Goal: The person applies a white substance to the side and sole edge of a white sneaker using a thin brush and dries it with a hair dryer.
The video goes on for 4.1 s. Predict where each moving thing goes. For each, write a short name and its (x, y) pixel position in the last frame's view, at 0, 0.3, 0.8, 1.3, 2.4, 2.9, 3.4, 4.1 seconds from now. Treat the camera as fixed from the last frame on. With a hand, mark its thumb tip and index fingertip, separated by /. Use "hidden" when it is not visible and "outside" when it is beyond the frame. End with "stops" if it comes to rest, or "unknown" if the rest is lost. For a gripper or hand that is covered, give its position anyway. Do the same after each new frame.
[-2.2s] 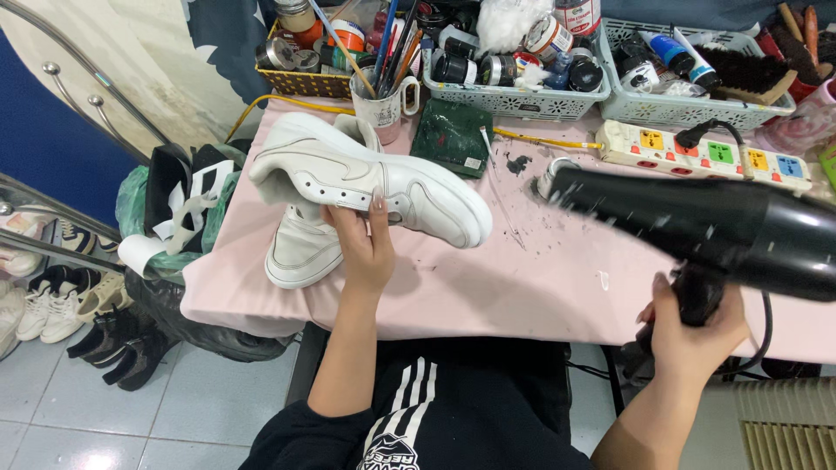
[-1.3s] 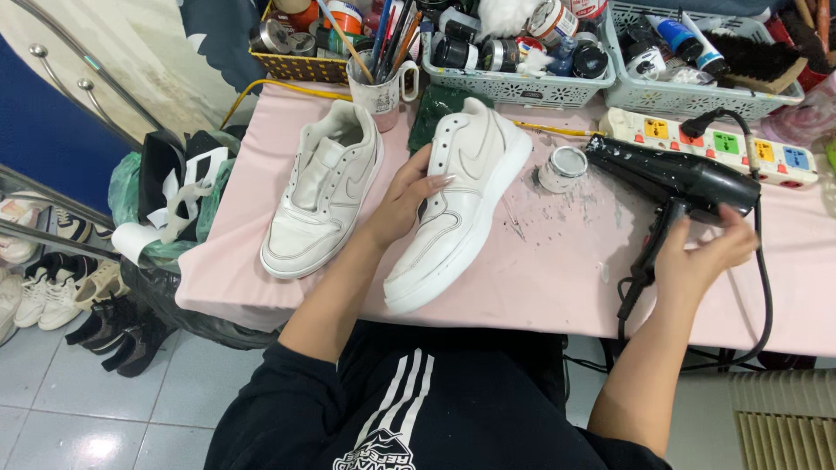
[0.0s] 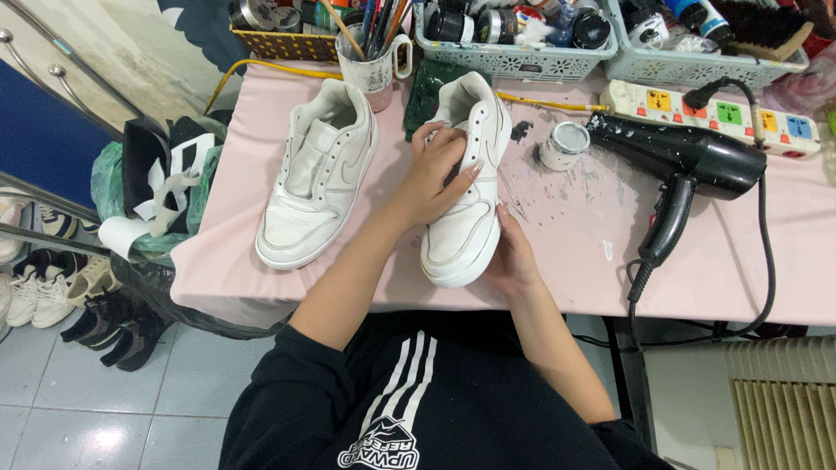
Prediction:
white sneaker: (468, 183) (471, 183) (482, 188) (493, 184) (380, 180) (368, 180) (374, 177) (389, 168)
thin paintbrush: (513, 203) (513, 203) (513, 203) (513, 203) (513, 203) (515, 148) (672, 139) (633, 111)
left hand: (475, 172)/(474, 147) (474, 163)/(473, 145) (464, 140)/(464, 119) (512, 112)/(495, 90) (337, 209)/(357, 180) (324, 214)/(339, 179) (336, 203)/(358, 169) (355, 173)/(373, 150)
right hand: (502, 208)/(471, 195) (506, 213)/(473, 201) (533, 219)/(483, 193) (547, 208)/(484, 171) (547, 196)/(539, 186) (509, 172)/(518, 139) (683, 119)/(663, 119) (604, 122)/(614, 124)

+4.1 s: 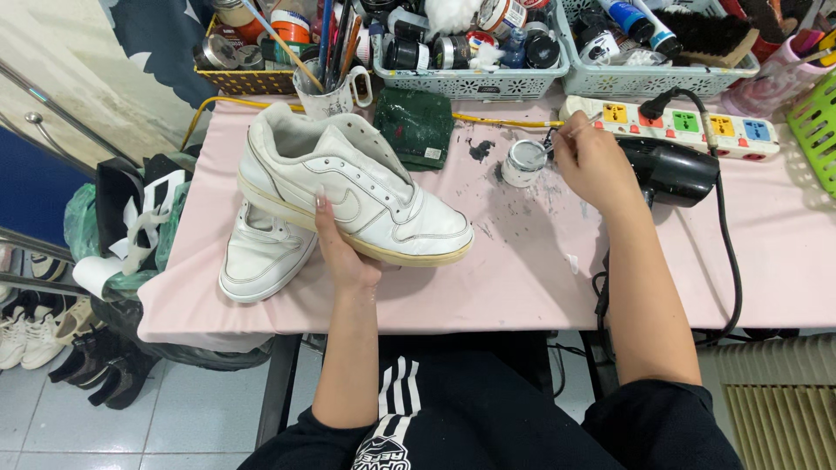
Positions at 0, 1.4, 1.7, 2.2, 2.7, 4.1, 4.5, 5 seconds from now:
white sneaker: (353, 193) (347, 196) (344, 196) (337, 194) (335, 195) (344, 197) (344, 195) (330, 199)
thin paintbrush: (575, 127) (599, 282) (597, 279) (569, 300) (571, 281) (553, 314) (547, 320) (566, 147)
left hand: (317, 201)/(337, 177) (295, 205)/(323, 172) (293, 206)/(315, 174) (289, 206)/(313, 176) (288, 208)/(315, 175) (304, 213)/(324, 182) (305, 212)/(323, 182) (292, 220)/(310, 187)
right hand: (555, 138)/(565, 139) (580, 268)/(588, 267) (579, 264)/(592, 264) (551, 280)/(564, 274) (558, 266)/(573, 268) (535, 293)/(546, 286) (538, 298)/(546, 299) (559, 149)/(574, 153)

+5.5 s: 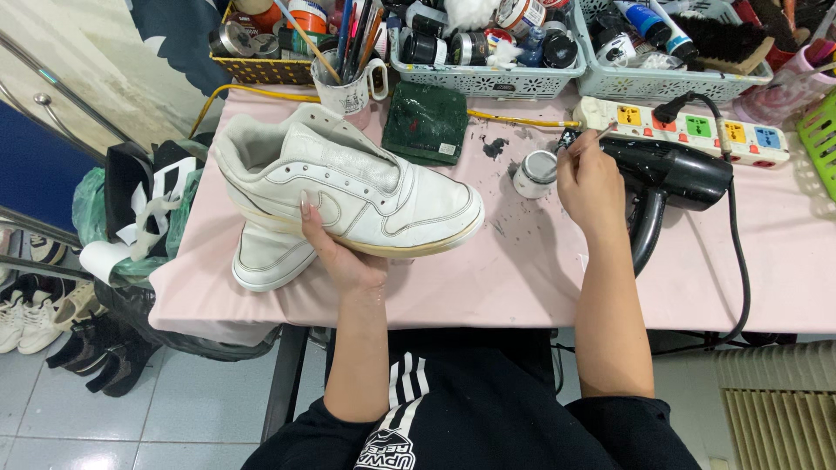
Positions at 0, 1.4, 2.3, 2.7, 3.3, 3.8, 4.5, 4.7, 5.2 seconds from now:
white sneaker: (346, 191) (355, 194) (356, 196) (352, 196) (350, 196) (350, 199) (355, 199) (357, 198) (368, 198)
thin paintbrush: (584, 144) (574, 299) (615, 279) (623, 288) (595, 308) (614, 299) (601, 321) (579, 340) (597, 303)
left hand: (306, 212)/(327, 178) (314, 217)/(335, 182) (310, 220)/(330, 181) (311, 222)/(327, 182) (310, 224)/(322, 184) (308, 227)/(319, 185) (313, 227)/(322, 186) (320, 226)/(331, 184) (332, 228)/(347, 188)
right hand: (565, 151)/(576, 154) (558, 286)/(570, 283) (604, 260)/(608, 266) (613, 265)/(622, 271) (582, 286)/(569, 273) (600, 271)/(605, 272) (590, 287)/(565, 284) (564, 305)/(534, 301) (593, 284)/(594, 274)

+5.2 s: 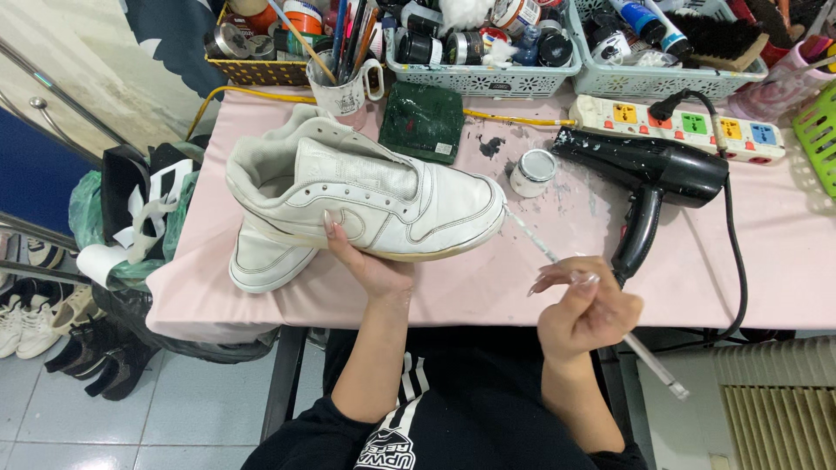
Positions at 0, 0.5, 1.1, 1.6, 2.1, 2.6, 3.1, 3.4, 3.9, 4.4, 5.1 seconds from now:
white sneaker: (366, 197) (371, 201) (366, 203) (357, 205) (356, 207) (358, 205) (357, 205) (360, 203) (366, 201) (365, 199) (343, 192)
thin paintbrush: (594, 300) (552, 324) (555, 327) (564, 318) (567, 318) (574, 321) (568, 326) (645, 305) (669, 299) (646, 310) (617, 255)
left hand: (330, 227)/(344, 187) (350, 225)/(360, 193) (340, 226)/(357, 189) (338, 233)/(359, 189) (340, 238)/(348, 191) (340, 237)/(349, 191) (338, 239)/(349, 190) (328, 234)/(342, 186) (304, 220)/(327, 170) (305, 223)/(323, 171) (298, 217)/(315, 178)
right hand: (590, 281)/(592, 271) (543, 299)/(545, 299) (556, 298)/(533, 305) (559, 289)/(548, 293) (559, 287)/(557, 294) (556, 282)/(556, 286) (548, 290)/(538, 299) (654, 288)/(642, 293) (681, 282)/(674, 289) (656, 295)/(643, 298) (626, 252)/(620, 249)

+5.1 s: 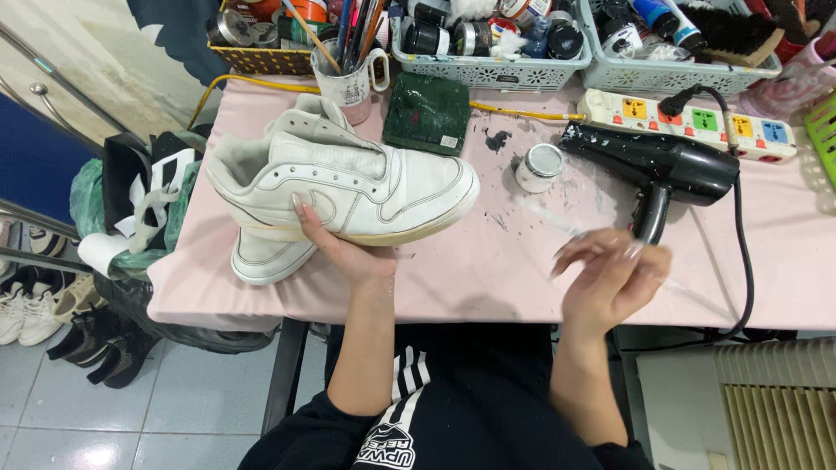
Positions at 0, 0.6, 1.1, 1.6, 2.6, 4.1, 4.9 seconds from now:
white sneaker: (345, 188) (354, 194) (363, 190) (485, 156) (449, 140) stops
thin paintbrush: (620, 255) (582, 289) (625, 325) (707, 288) (591, 210) (529, 279) (543, 277)
left hand: (299, 213)/(316, 174) (305, 216)/(321, 179) (318, 214)/(338, 176) (464, 140)/(484, 139) (423, 111)/(447, 117) (415, 119)/(417, 115) (416, 119)/(416, 116)
right hand: (631, 252)/(624, 249) (575, 279)/(549, 262) (617, 306)/(609, 299) (709, 289)/(693, 288) (599, 212)/(598, 209) (515, 269)/(525, 270) (526, 265)/(532, 268)

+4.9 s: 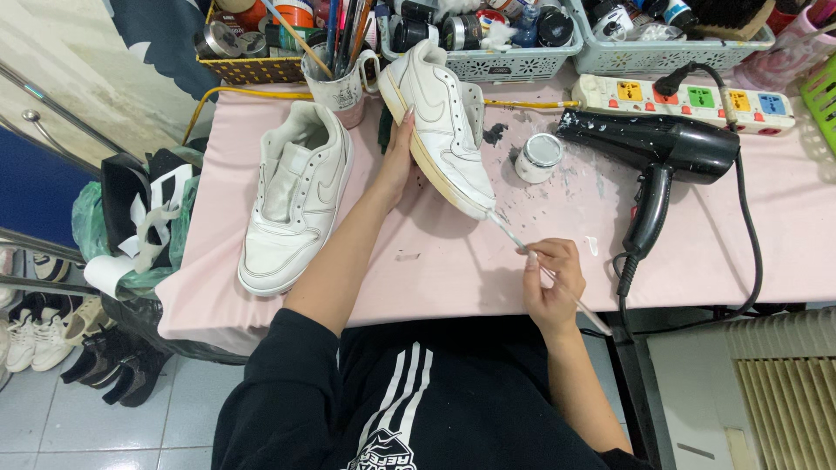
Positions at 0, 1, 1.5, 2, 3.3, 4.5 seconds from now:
white sneaker: (438, 128) (438, 131) (434, 136) (435, 135) (437, 130) (455, 115)
black hair dryer: (658, 145) (658, 145) (658, 145) (664, 142) (614, 226) (726, 271)
thin paintbrush: (549, 272) (545, 281) (570, 246) (507, 183) stops
left hand: (407, 114)/(407, 111) (408, 115)/(408, 108) (398, 115)/(416, 117) (401, 117)/(412, 115) (409, 118)/(412, 113) (404, 105)/(440, 94)
right hand: (530, 254)/(537, 257) (527, 259)/(536, 262) (550, 218)/(549, 205) (630, 194)/(661, 176) (622, 263)/(645, 247) (707, 312)/(773, 295)

